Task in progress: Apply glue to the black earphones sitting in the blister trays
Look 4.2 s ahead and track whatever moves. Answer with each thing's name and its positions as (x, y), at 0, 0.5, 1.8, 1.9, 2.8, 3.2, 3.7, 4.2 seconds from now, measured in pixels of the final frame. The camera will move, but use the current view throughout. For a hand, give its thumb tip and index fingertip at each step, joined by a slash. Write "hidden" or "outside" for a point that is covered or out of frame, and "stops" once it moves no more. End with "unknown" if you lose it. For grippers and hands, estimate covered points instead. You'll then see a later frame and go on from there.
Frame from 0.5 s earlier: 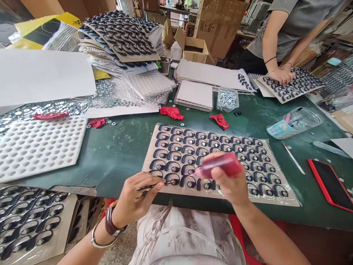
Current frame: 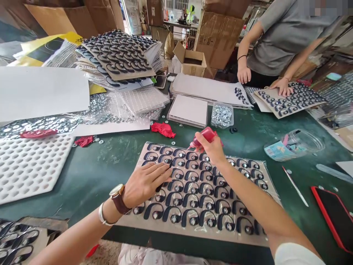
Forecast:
red glue bottle: (202, 138) hidden (192, 148) stops
black tweezers: (163, 183) (165, 171) (174, 164) (174, 164) (169, 161) (168, 154) (166, 148) (166, 147)
left hand: (164, 179)/(174, 173) (168, 170)/(177, 163) (174, 164)/(181, 160) (174, 164)/(181, 160) (175, 160)/(180, 157) (174, 154)/(177, 154) (173, 149)/(175, 149) (172, 148)/(174, 149)

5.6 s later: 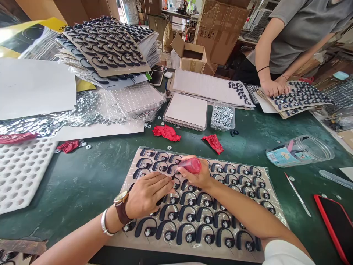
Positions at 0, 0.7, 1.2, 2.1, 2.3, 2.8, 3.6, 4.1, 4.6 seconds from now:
red glue bottle: (190, 165) (192, 165) (193, 166) (189, 166) (194, 156) (191, 176) (192, 183) stops
black tweezers: (165, 188) (165, 189) (163, 189) (159, 170) (157, 179) (160, 212) (160, 213) (159, 212) (155, 208)
left hand: (168, 191)/(177, 186) (167, 189)/(176, 184) (170, 186)/(176, 182) (166, 170)/(168, 170) (165, 180)/(170, 178) (163, 215)/(173, 206) (163, 213)/(174, 206) (164, 212)/(173, 205) (164, 205)/(170, 202)
right hand: (179, 169)/(183, 164) (181, 168)/(185, 166) (182, 169)/(185, 167) (179, 171)/(182, 166) (184, 162)/(186, 165) (179, 182)/(181, 176) (179, 186)/(183, 180) (180, 186)/(183, 183) (179, 188)/(182, 186)

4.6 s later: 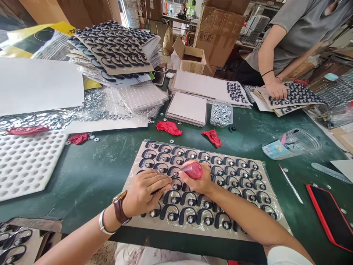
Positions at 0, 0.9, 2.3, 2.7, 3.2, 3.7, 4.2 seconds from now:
red glue bottle: (192, 170) (189, 170) (190, 185) (191, 185) (194, 184) stops
black tweezers: (161, 188) (158, 169) (161, 212) (161, 212) (161, 212) (160, 211) (157, 208)
left hand: (168, 186)/(174, 183) (165, 171)/(167, 170) (163, 213)/(173, 206) (164, 211)/(174, 206) (165, 211)/(174, 206) (165, 210)/(174, 205) (166, 204)/(172, 202)
right hand: (181, 172)/(184, 171) (178, 175)/(180, 169) (178, 190)/(181, 184) (178, 189)/(182, 184) (181, 187)/(185, 184) stops

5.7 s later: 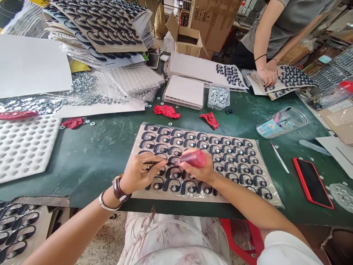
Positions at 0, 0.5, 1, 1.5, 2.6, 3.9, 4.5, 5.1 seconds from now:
red glue bottle: (194, 158) (199, 163) (192, 173) (197, 173) (194, 172) (210, 172) (193, 189) (197, 190)
black tweezers: (154, 163) (159, 201) (163, 204) (161, 200) (156, 181) (156, 204) (159, 224) (159, 221)
left hand: (164, 164)/(167, 163) (168, 195)/(175, 190) (171, 201)/(176, 194) (167, 195)/(176, 191) (166, 180)/(171, 180) (167, 198)/(172, 196) (167, 222)/(172, 213) (168, 220)/(173, 213)
right hand: (182, 163)/(184, 157) (187, 167)/(189, 166) (179, 178)/(182, 171) (183, 175)/(186, 169) (181, 176)/(184, 174) (201, 171)/(199, 168) (178, 194)/(182, 184) (182, 191)/(186, 185)

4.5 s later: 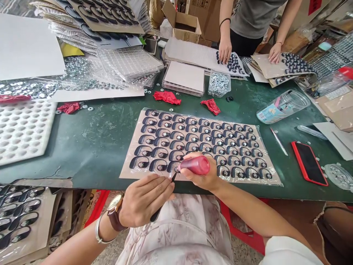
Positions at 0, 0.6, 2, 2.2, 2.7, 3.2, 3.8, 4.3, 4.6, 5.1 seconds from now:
red glue bottle: (196, 165) (201, 165) (199, 167) (197, 166) (221, 155) (223, 160) (220, 164) (223, 162) stops
black tweezers: (164, 197) (164, 194) (154, 172) (154, 169) (152, 177) (187, 198) (190, 193) (191, 191) (191, 190) (189, 187)
left hand: (172, 195)/(177, 188) (173, 194)/(177, 187) (165, 171)/(170, 171) (164, 168)/(169, 169) (165, 174)/(170, 173) (195, 196)/(197, 188) (195, 193)/(199, 185) (197, 192)/(202, 185) (196, 192)/(202, 186) (194, 187)/(201, 182)
right hand: (182, 170)/(185, 161) (186, 167)/(190, 162) (184, 171)/(187, 165) (182, 171)/(186, 165) (213, 160)/(208, 151) (209, 164)/(210, 157) (205, 166)/(209, 160) (208, 164)/(213, 159) (208, 165)/(213, 160) (210, 165)/(212, 164)

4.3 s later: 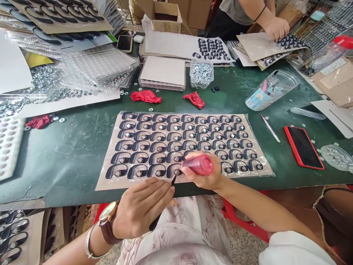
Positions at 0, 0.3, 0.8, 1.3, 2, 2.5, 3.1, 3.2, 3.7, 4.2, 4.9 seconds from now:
red glue bottle: (199, 164) (198, 164) (199, 164) (197, 167) (199, 170) (194, 146) (192, 148) (194, 149) (195, 147) (195, 147) (193, 150)
black tweezers: (164, 201) (164, 200) (161, 196) (156, 181) (152, 167) (163, 180) (166, 181) (166, 181) (165, 178) (163, 176) (157, 163)
left hand: (170, 201)/(176, 192) (170, 201)/(176, 193) (168, 195)/(175, 189) (162, 181)/(170, 181) (162, 168)/(166, 169) (172, 179)/(174, 172) (172, 180)/(176, 172) (171, 180)/(176, 172) (170, 178)/(176, 171) (166, 175)/(175, 170) (165, 162)/(171, 162)
right hand: (183, 168)/(187, 162) (183, 169)/(187, 163) (184, 169)/(188, 167) (182, 171)/(186, 167) (183, 175)/(185, 162) (179, 152)/(183, 147) (180, 152)/(183, 148) (180, 152)/(183, 147) (181, 150)/(184, 148) (182, 151)/(185, 150) (179, 155)/(183, 151)

